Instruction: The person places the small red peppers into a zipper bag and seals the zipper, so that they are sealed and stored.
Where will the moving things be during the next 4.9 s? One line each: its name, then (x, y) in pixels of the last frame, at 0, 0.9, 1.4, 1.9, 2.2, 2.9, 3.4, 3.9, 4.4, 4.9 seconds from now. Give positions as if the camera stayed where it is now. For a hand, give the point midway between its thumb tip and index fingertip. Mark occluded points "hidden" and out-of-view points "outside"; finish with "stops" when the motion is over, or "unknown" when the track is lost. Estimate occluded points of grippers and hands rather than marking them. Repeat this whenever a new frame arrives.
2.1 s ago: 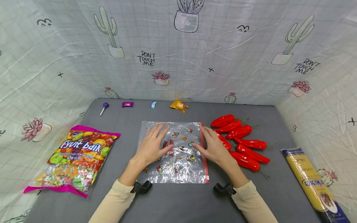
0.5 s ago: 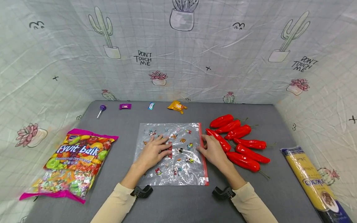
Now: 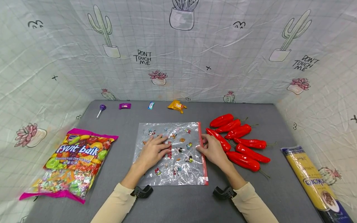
small red pepper: (244, 161) (244, 161) (244, 161) (244, 161) (244, 161) (244, 161) (243, 161) (243, 162) (226, 157) (200, 153)
left hand: (169, 148) (166, 147) (165, 144) stops
right hand: (198, 142) (196, 141) (200, 135) (199, 139) (199, 139) (230, 151) (252, 165) (253, 168) (238, 161) (211, 154)

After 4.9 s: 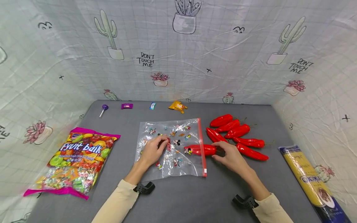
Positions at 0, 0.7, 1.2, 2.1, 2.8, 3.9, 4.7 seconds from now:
small red pepper: (201, 150) (186, 159) (179, 157) stops
small red pepper: (216, 137) (216, 137) (216, 137) (216, 137) (218, 139) (201, 142) (185, 145)
right hand: (211, 152) (194, 159) (190, 157) (211, 142) (223, 145) (209, 143) (195, 144)

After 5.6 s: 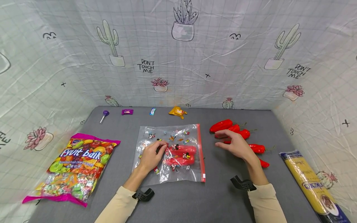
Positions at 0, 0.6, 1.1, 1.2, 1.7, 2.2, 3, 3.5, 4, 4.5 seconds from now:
small red pepper: (255, 149) (255, 149) (255, 149) (251, 148) (251, 146) (240, 141) (207, 141) (192, 142) (184, 141) (179, 143)
right hand: (215, 140) (245, 137) (259, 145) (259, 147) (257, 149) (247, 143) (214, 141) (200, 143) (197, 142) (195, 145)

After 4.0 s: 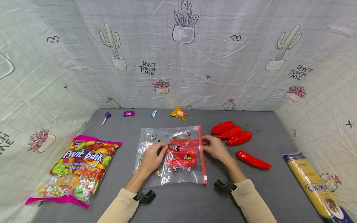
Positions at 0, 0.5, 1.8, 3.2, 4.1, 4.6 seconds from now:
small red pepper: (185, 142) (180, 144) stops
small red pepper: (239, 138) (239, 138) (238, 139) (238, 136) (216, 138) (206, 142)
right hand: (198, 144) (196, 147) (241, 132) (244, 138) (221, 141) (211, 143)

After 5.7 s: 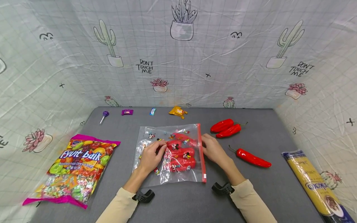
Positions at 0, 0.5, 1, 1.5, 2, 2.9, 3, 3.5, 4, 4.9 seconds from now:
small red pepper: (184, 138) (182, 137) (174, 144) stops
small red pepper: (253, 159) (253, 159) (253, 159) (253, 159) (242, 157) (234, 149) (230, 148) (217, 150) (211, 152) (188, 152)
right hand: (195, 144) (196, 144) (205, 144) (227, 147) (234, 151) (234, 138) (234, 137) (226, 146) (220, 149) (200, 151)

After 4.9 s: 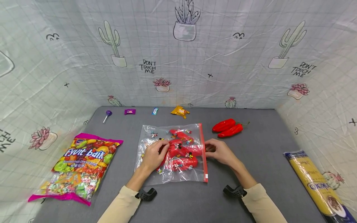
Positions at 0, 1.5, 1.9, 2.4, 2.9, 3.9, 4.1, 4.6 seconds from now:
small red pepper: (191, 151) (181, 153) stops
small red pepper: (231, 131) (231, 131) (231, 131) (231, 131) (230, 133) (210, 141) (203, 141) (188, 137)
right hand: (202, 150) (206, 141) (223, 130) (236, 129) (237, 135) (216, 141) (211, 141) (202, 138)

